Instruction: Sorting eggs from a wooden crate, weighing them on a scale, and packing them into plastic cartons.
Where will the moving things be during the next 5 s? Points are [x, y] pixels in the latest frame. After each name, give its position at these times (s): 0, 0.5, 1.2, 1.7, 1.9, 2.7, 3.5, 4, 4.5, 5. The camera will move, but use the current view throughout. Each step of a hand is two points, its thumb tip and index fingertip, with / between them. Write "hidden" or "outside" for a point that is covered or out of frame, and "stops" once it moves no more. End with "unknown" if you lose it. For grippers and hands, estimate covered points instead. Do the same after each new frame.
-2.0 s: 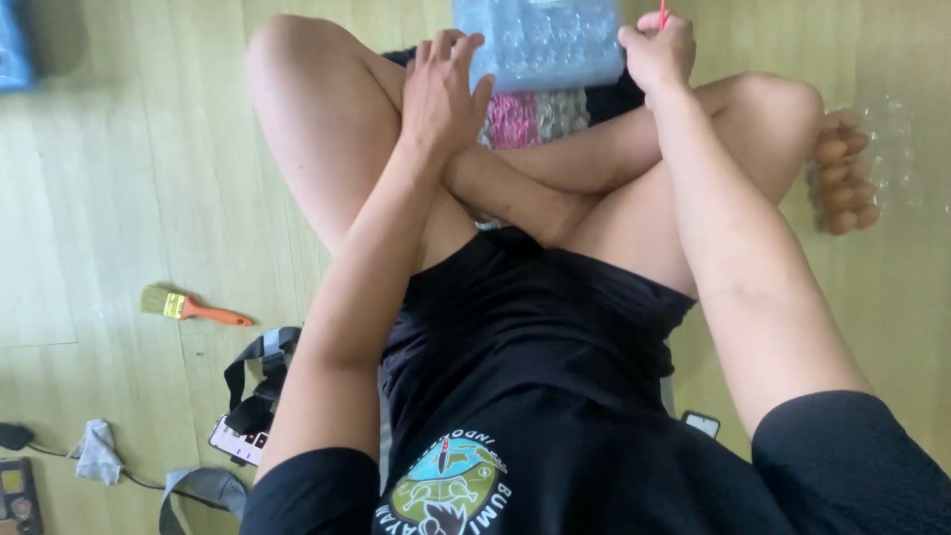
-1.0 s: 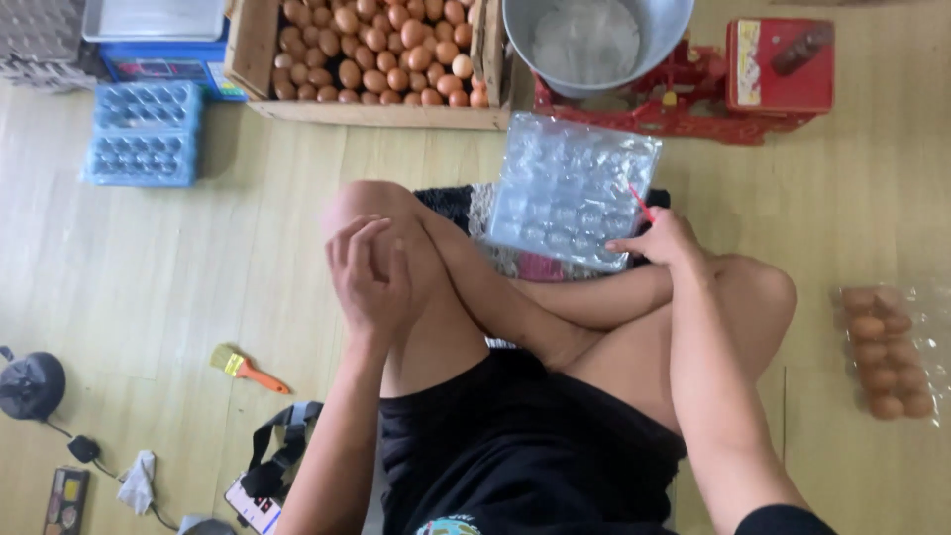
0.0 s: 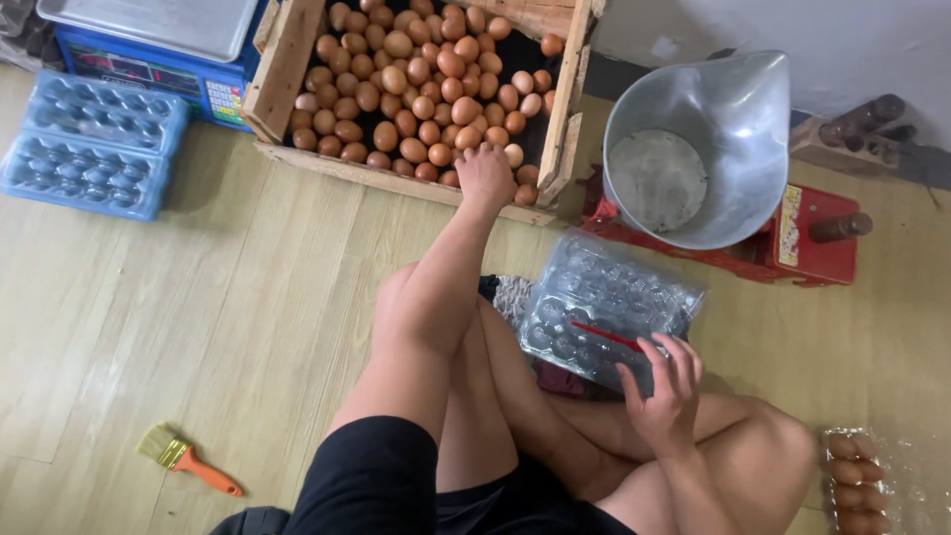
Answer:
brown egg: hidden hidden hidden [583, 224] [602, 239] [635, 188] [648, 216] stops
left hand: [506, 172]/[496, 154] [522, 176]/[491, 169] [511, 163]/[512, 169] [561, 213]/[598, 198] [577, 223]/[615, 217] [547, 172]/[544, 179] [430, 122]/[429, 118] [525, 171]/[523, 159] [526, 153]/[527, 148] [520, 150]/[526, 141]
right hand: [622, 363]/[640, 342] [643, 393]/[662, 374] [717, 462]/[741, 453] [638, 283]/[669, 247] [599, 260]/[620, 215] [648, 197]/[655, 193] [765, 295]/[776, 279] [740, 499]/[766, 487] [751, 468]/[775, 460] [751, 474]/[772, 464]

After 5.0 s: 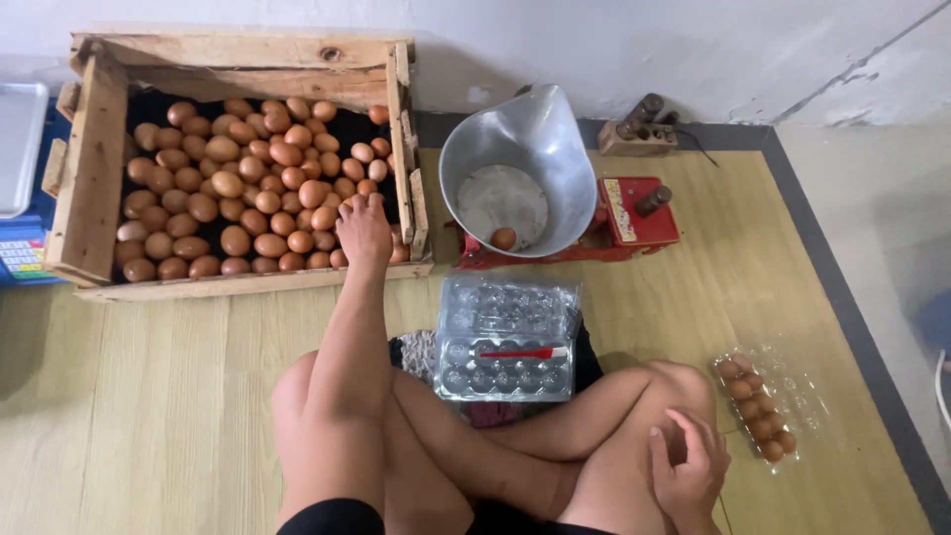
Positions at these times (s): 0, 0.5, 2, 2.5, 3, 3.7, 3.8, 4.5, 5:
pale cream egg: hidden [471, 295] [472, 230] stops
brown egg: hidden hidden hidden hidden hidden [511, 311] [524, 284] [515, 230] hidden
brown egg: hidden hidden hidden hidden hidden [493, 327] [487, 315] [426, 263] [461, 269]
left hand: [373, 217]/[376, 206] [473, 312]/[464, 276] [302, 211]/[268, 191] [290, 201]/[258, 196] [257, 188]/[240, 198] [521, 328]/[510, 288] [512, 317]/[499, 271] [388, 245]/[409, 237] [450, 278]/[445, 242]
right hand: [657, 429]/[669, 413] [496, 349]/[495, 317] [522, 238]/[525, 202] unknown

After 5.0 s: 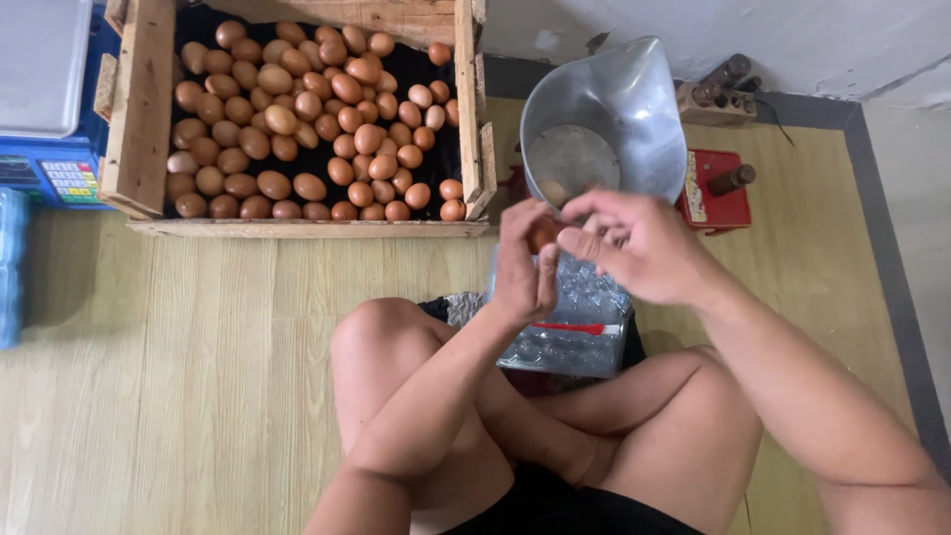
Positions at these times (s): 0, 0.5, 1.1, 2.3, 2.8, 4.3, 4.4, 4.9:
brown egg: [544, 235] [578, 195] [607, 162] [615, 179] stops
brown egg: hidden hidden hidden hidden hidden [605, 201] [607, 135] [567, 164]
brown egg: hidden hidden hidden hidden hidden outside [516, 481] [460, 357]
left hand: [551, 247]/[548, 206] [597, 291]/[584, 214] [406, 140]/[385, 143] [382, 182]/[365, 175] [401, 173]/[375, 150] [533, 485]/[549, 457] [497, 425]/[522, 420] [439, 336]/[455, 328]
right hand: [565, 236]/[559, 226] [572, 248]/[562, 237] [602, 165]/[611, 175] [738, 442]/[762, 424] [737, 433]/[748, 418] [618, 193]/[610, 186] [589, 145]/[595, 127] [582, 188]/[567, 153]

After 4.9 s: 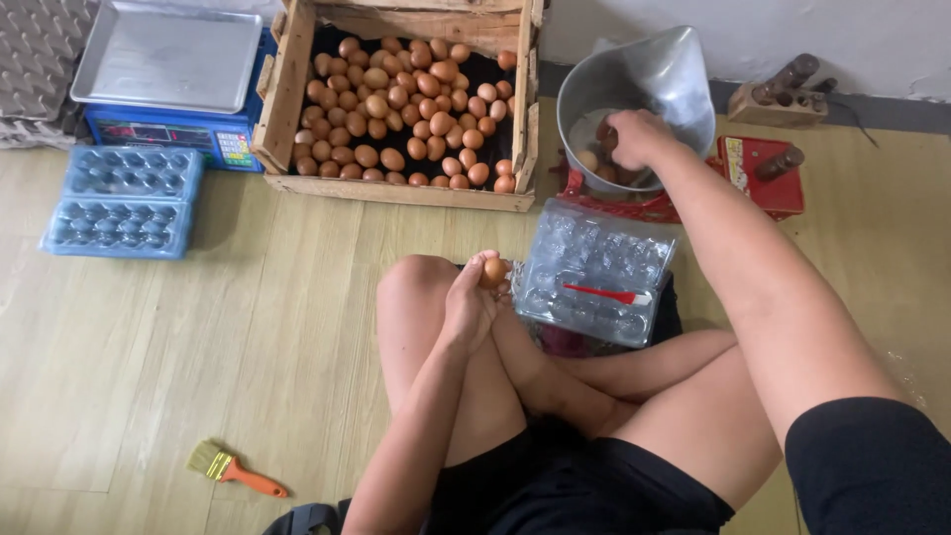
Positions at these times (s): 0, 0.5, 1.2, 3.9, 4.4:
brown egg: [608, 138] [623, 156] stops
brown egg: [492, 272] [510, 272] [627, 105] [648, 136] [648, 136]
brown egg: hidden hidden hidden [445, 77] [652, 102]
left hand: [479, 259]/[493, 254] [490, 269]/[503, 257] [497, 257]/[496, 274] [457, 74]/[440, 80] [659, 112]/[637, 106]
right hand: [618, 157]/[608, 128] [518, 279]/[516, 248] [620, 111]/[625, 87] [720, 398]/[740, 380] [746, 415]/[763, 401]

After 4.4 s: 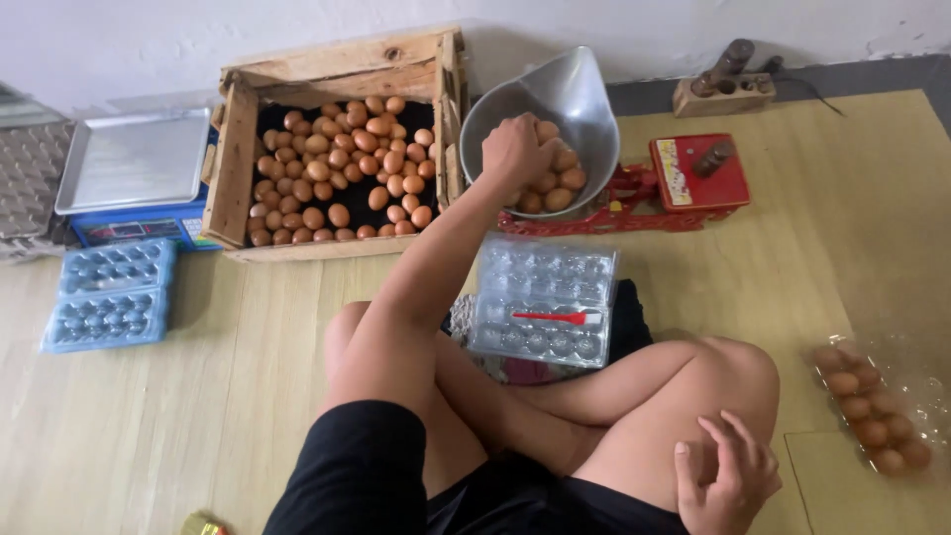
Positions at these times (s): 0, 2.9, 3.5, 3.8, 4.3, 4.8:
brown egg: hidden hidden [346, 161] [437, 221] [543, 298] [521, 135]
brown egg: hidden hidden hidden hidden [506, 321] [468, 268]
left hand: [553, 141]/[534, 138] [385, 164]/[363, 154] [348, 154]/[345, 157] [441, 225]/[446, 218] [526, 307]/[514, 285] [448, 257]/[452, 253]

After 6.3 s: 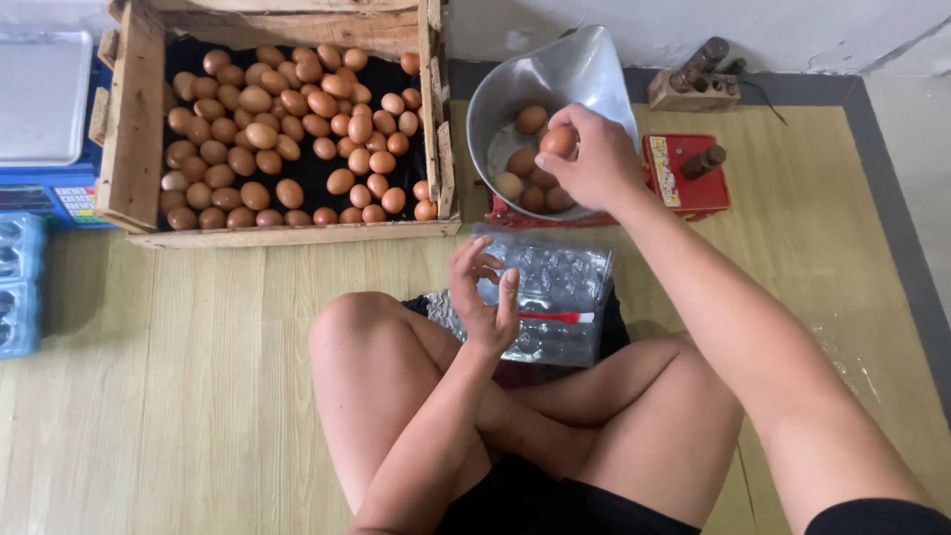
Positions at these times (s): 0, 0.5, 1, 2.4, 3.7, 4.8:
brown egg: [557, 143] [509, 136] stops
left hand: [510, 269]/[480, 237] [510, 249]/[501, 228] [509, 253]/[510, 238] [416, 243]/[415, 239] [340, 529]/[346, 515] [391, 390]/[327, 362]
right hand: [540, 165]/[552, 134] [512, 136]/[518, 115] [514, 135]/[525, 104] [713, 330]/[768, 317] [695, 313]/[730, 301] [740, 441]/[842, 444]

